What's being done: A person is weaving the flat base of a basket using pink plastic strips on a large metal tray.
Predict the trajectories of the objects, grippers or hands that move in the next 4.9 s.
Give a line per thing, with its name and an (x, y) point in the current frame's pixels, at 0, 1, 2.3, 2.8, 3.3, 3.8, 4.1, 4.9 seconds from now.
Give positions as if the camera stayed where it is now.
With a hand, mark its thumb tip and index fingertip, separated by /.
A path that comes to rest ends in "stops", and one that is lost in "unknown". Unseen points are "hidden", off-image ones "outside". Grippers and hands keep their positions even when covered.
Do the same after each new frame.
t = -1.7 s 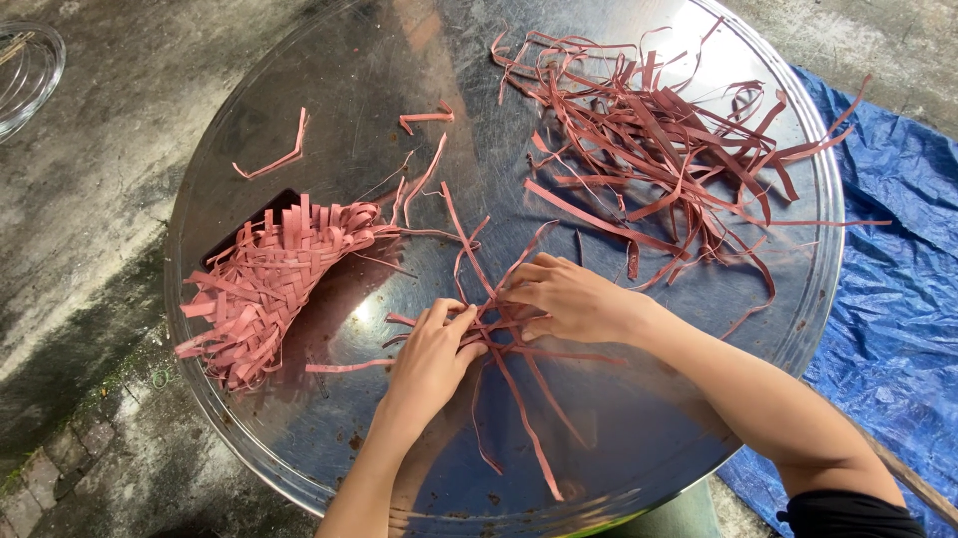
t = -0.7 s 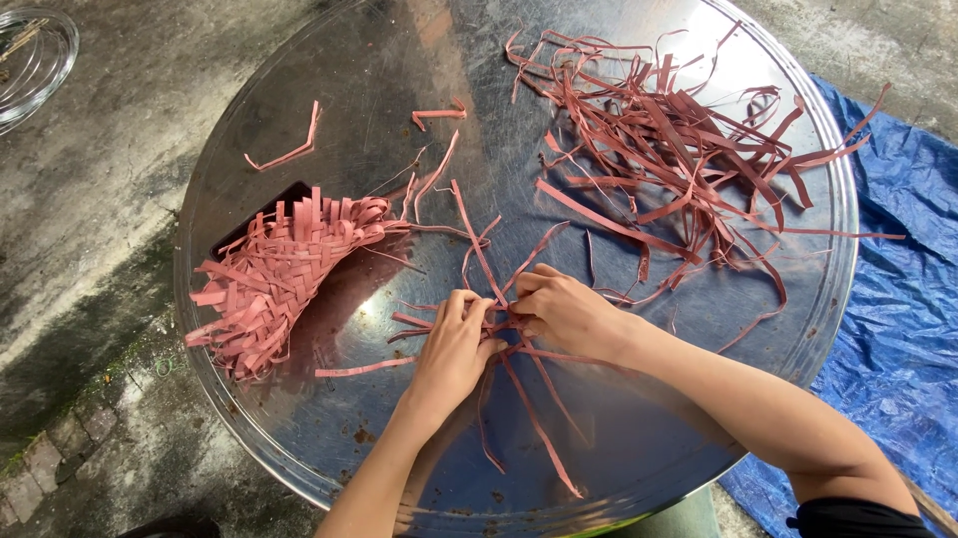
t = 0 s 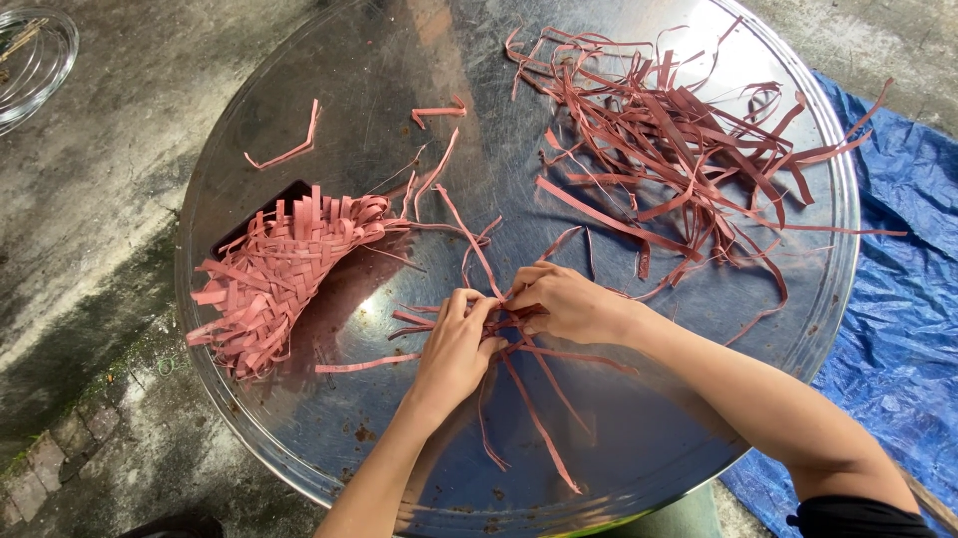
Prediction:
left hand: (505, 342)/(495, 307) (502, 343)/(490, 299) (481, 346)/(492, 319) stops
right hand: (524, 333)/(516, 320) (519, 333)/(509, 317) (534, 357)/(512, 320) (549, 360)/(516, 323) (536, 371)/(511, 318) stops

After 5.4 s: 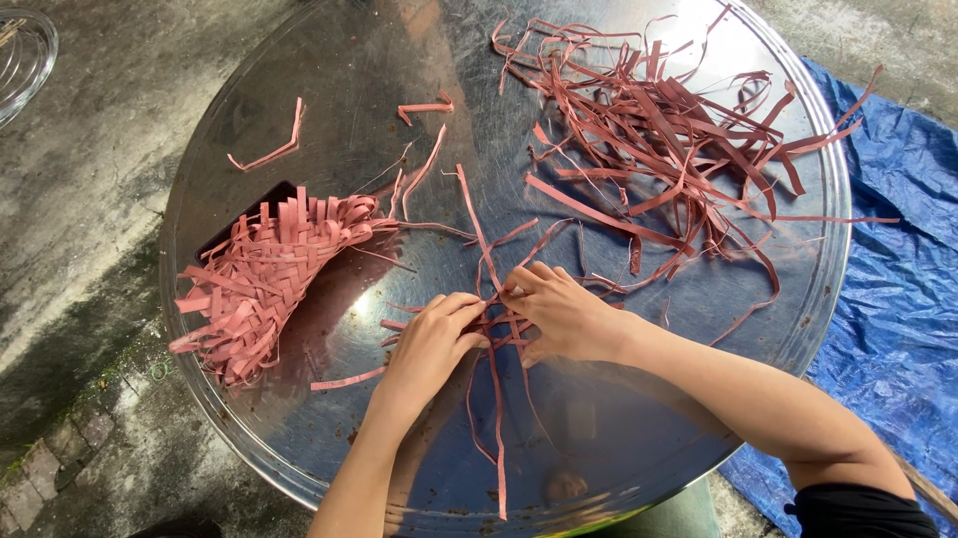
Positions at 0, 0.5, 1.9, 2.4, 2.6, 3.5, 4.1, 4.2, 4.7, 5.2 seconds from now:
left hand: (480, 338)/(486, 309) (480, 343)/(486, 303) (487, 343)/(484, 300) (482, 345)/(482, 302) (480, 345)/(482, 304) (481, 346)/(486, 307) (475, 341)/(484, 306) (478, 341)/(479, 320) (475, 331)/(472, 324) (472, 324)/(470, 324)
right hand: (522, 372)/(508, 306) (525, 371)/(511, 308) (508, 339)/(519, 317) stops

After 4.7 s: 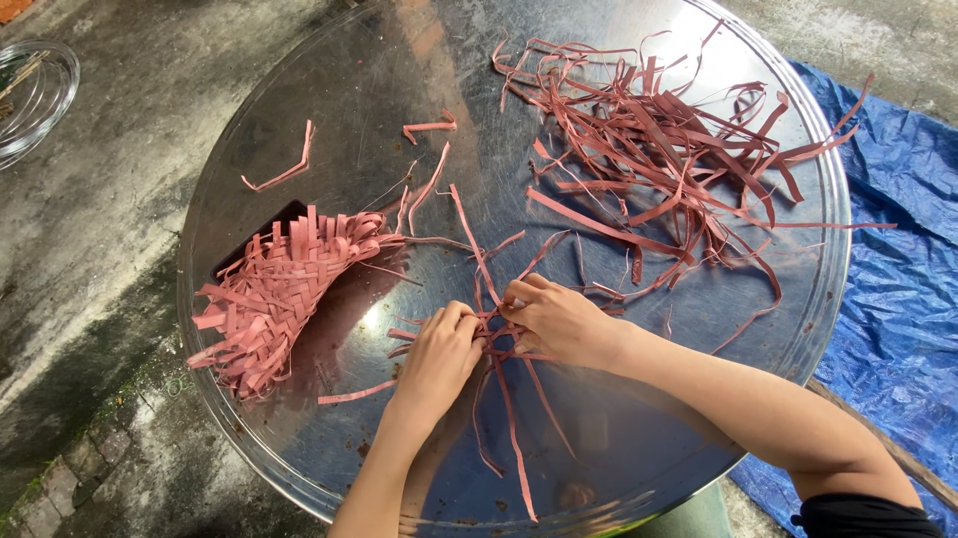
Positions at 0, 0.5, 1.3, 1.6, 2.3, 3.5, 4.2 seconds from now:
left hand: (479, 343)/(475, 336) (476, 336)/(474, 336) (485, 370)/(484, 341) (486, 374)/(482, 353) (483, 367)/(476, 361) (472, 356)/(471, 349) (471, 346)/(464, 338)

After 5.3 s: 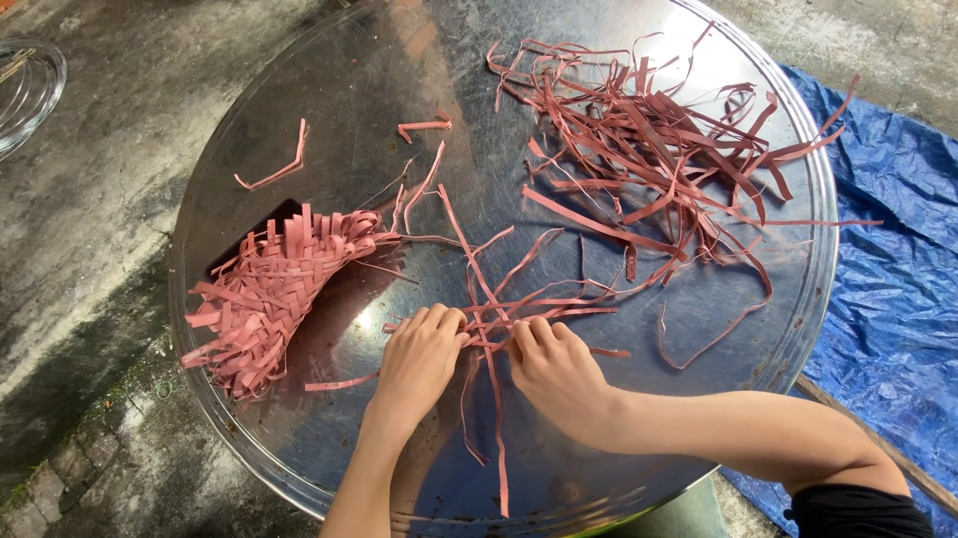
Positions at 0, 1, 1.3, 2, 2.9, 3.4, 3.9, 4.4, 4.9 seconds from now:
star-shaped lattice of pink strips: (486, 324) (465, 339) (459, 338) (479, 334) (484, 327) stops
partly woven pink basket: (274, 291) (274, 291) (274, 291) (274, 291) (229, 240) (254, 236) stops
left hand: (467, 338)/(459, 330) (455, 389)/(449, 367) (473, 434)/(458, 374) (390, 302)/(389, 287) (301, 248)/(298, 236) (391, 279)/(402, 266) (469, 338)/(474, 319) (487, 343)/(481, 320) (514, 366)/(497, 355)
right hand: (538, 350)/(530, 346) (518, 348)/(504, 336) (499, 326)/(492, 320) (527, 324)/(515, 325) (529, 318)/(519, 320) (527, 313)/(518, 315) (518, 337)/(522, 319) (523, 373)/(520, 323) (522, 355)/(513, 320)

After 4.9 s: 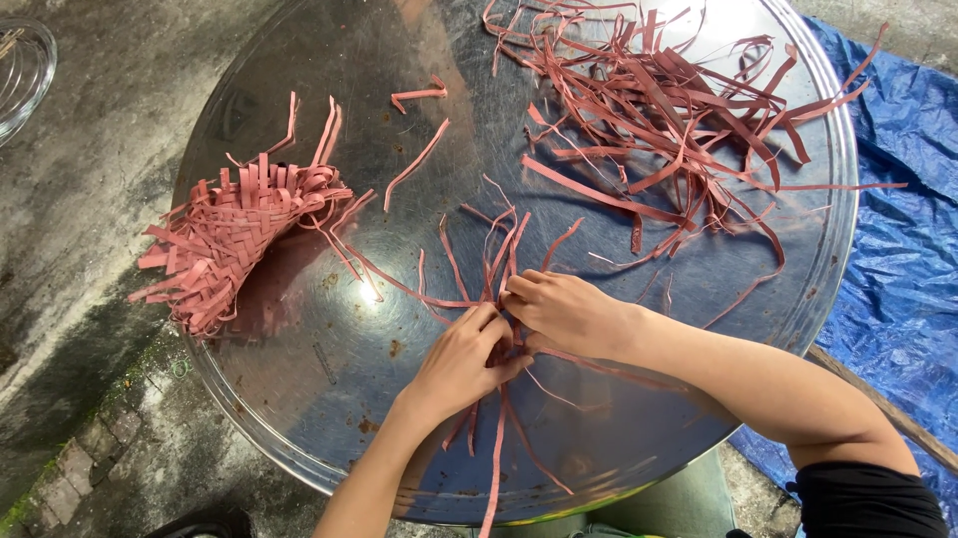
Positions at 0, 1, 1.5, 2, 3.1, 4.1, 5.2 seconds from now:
left hand: (523, 362)/(505, 351) (544, 389)/(518, 374) (552, 408)/(560, 394) (519, 399)/(557, 407) (493, 332)/(495, 302) (501, 329)/(503, 303) (504, 328)/(504, 303)

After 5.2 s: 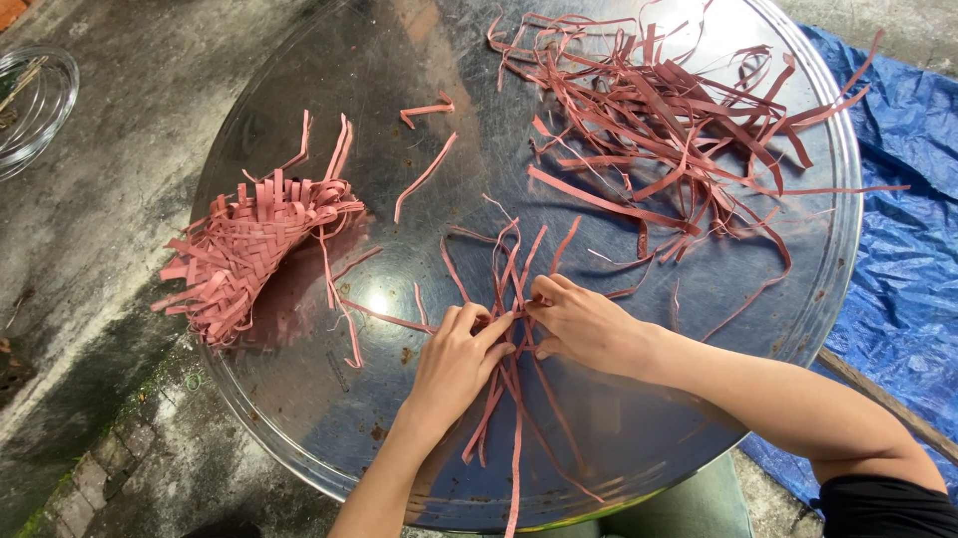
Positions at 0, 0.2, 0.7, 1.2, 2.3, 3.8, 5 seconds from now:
star-shaped lattice of pink strips: (513, 327) (513, 326) (513, 326) (511, 326) (511, 328) (493, 329) (501, 328)
left hand: (510, 347)/(509, 322) (508, 347)/(509, 321) (507, 352)/(510, 320) (505, 357)/(507, 311) (503, 356)/(509, 318) (495, 352)/(478, 323) (499, 349)/(494, 318)
right hand: (537, 358)/(536, 317) (536, 360)/(533, 318) (536, 358)/(534, 316) (537, 361)/(537, 321) (534, 355)/(538, 331) (512, 344)/(491, 322) (519, 315)/(516, 314)

